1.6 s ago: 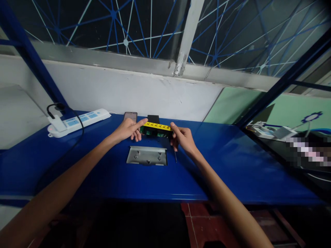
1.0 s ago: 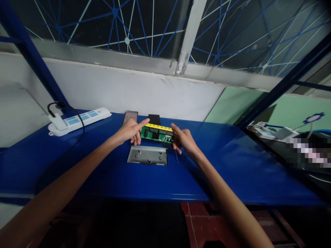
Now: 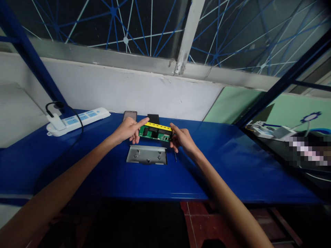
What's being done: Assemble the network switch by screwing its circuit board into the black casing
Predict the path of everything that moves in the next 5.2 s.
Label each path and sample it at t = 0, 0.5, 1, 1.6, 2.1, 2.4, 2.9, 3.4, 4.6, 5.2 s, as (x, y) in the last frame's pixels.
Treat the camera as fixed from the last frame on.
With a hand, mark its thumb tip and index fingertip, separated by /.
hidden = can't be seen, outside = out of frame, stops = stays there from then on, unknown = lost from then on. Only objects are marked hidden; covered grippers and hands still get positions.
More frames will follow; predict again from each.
green circuit board with yellow ports: (156, 132) (156, 131) (155, 129) (150, 148) (150, 154) stops
green and black screwdriver: (174, 146) (174, 146) (174, 146) (174, 146) (174, 146) (174, 146) (174, 146) (174, 146) (173, 137) (176, 127)
left hand: (150, 121)/(139, 136) (147, 123)/(140, 139) (144, 135)/(146, 123) (138, 159)/(138, 143) (137, 169)/(138, 149) (138, 168)/(141, 149) (137, 170)/(144, 150) (137, 168)/(147, 149) (149, 142)/(149, 141) (156, 159)/(162, 139)
right hand: (169, 123)/(172, 138) (170, 124)/(170, 134) (167, 136)/(168, 127) (165, 154)/(164, 143) (161, 168)/(164, 150) (162, 168)/(165, 149) (161, 169)/(163, 150) (161, 169)/(162, 149) (167, 136)/(172, 132) (174, 122)/(178, 118)

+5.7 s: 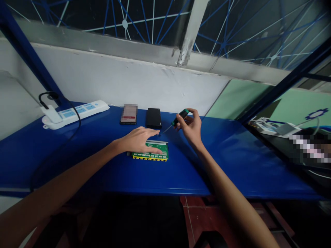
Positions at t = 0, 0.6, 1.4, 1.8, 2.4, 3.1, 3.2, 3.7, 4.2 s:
green and black screwdriver: (178, 118) (179, 118) (178, 118) (178, 118) (178, 117) (176, 117) (177, 117) (187, 115) (177, 120)
left hand: (162, 154)/(161, 132) (160, 145)/(160, 131) (159, 138)/(159, 138) (158, 138)/(156, 138) (157, 137)/(155, 137) (158, 137)/(155, 138) (158, 138)/(156, 138) (161, 153)/(166, 140) (159, 164)/(166, 145)
right hand: (178, 115)/(184, 109) (179, 113)/(186, 111) (180, 112)/(185, 111) (180, 112)/(186, 110) (180, 113)/(186, 109) (178, 115)/(183, 106) (179, 115)/(184, 105) (187, 112)/(195, 100) (174, 122)/(182, 106)

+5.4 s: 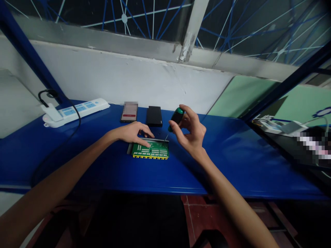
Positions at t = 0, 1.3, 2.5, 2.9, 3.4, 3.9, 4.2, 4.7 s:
left hand: (150, 147)/(155, 140) (150, 146)/(155, 141) (150, 146)/(154, 141) (151, 149)/(158, 138) (159, 167)/(165, 140) (161, 161)/(166, 141) stops

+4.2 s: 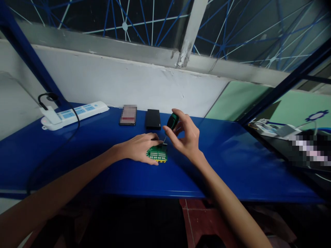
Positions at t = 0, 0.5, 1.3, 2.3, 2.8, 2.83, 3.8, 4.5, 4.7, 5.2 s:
left hand: (158, 165)/(165, 144) (159, 164)/(165, 144) (157, 159)/(162, 129) (159, 159)/(163, 134) (162, 142)/(165, 136) (162, 140)/(165, 136) (164, 136)/(166, 137) stops
right hand: (168, 128)/(173, 109) (173, 126)/(174, 108) (167, 117)/(167, 104) (165, 122)/(170, 106) (167, 121)/(170, 104) (167, 121)/(170, 103) (166, 121)/(167, 105) stops

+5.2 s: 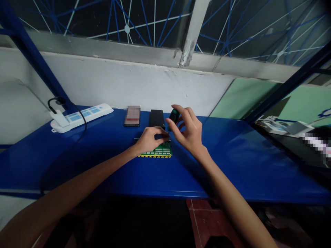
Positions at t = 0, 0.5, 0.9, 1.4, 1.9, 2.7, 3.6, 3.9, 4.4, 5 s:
left hand: (170, 138)/(170, 136) (166, 138)/(170, 137) (160, 135)/(163, 136) (158, 136)/(162, 137) (159, 137)/(161, 137) (162, 141)/(162, 140) (162, 140)/(162, 141) (162, 141)/(162, 140) (162, 141)/(164, 134) (164, 143)/(165, 136)
right hand: (170, 120)/(171, 106) (171, 121)/(171, 103) (172, 121)/(172, 104) (168, 123)/(169, 106) (168, 123)/(170, 106) (171, 121)/(173, 104) (173, 123)/(173, 105) (170, 122)/(171, 106) (178, 118)/(181, 104) (172, 122)/(173, 109)

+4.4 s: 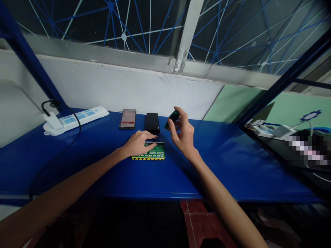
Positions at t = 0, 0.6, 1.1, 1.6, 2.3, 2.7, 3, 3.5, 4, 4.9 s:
green and black screwdriver: (171, 121) (166, 123) (167, 123) (166, 123) (166, 123) (162, 113) (158, 119) (155, 123) (153, 125) (152, 127)
left hand: (156, 144)/(158, 137) (158, 145)/(159, 139) (159, 145)/(159, 138) (159, 145)/(159, 137) (158, 143)/(159, 136) (153, 132)/(157, 131) (152, 143)/(154, 143) (152, 149)/(153, 150) (151, 150)/(152, 151) (150, 150)/(151, 151)
right hand: (171, 122)/(174, 108) (166, 126)/(166, 113) (166, 125)/(167, 112) (166, 125)/(167, 112) (165, 125)/(167, 112) (161, 114)/(164, 99) (156, 120)/(159, 104) (154, 126)/(154, 111) (152, 128)/(152, 112) (151, 130)/(150, 114)

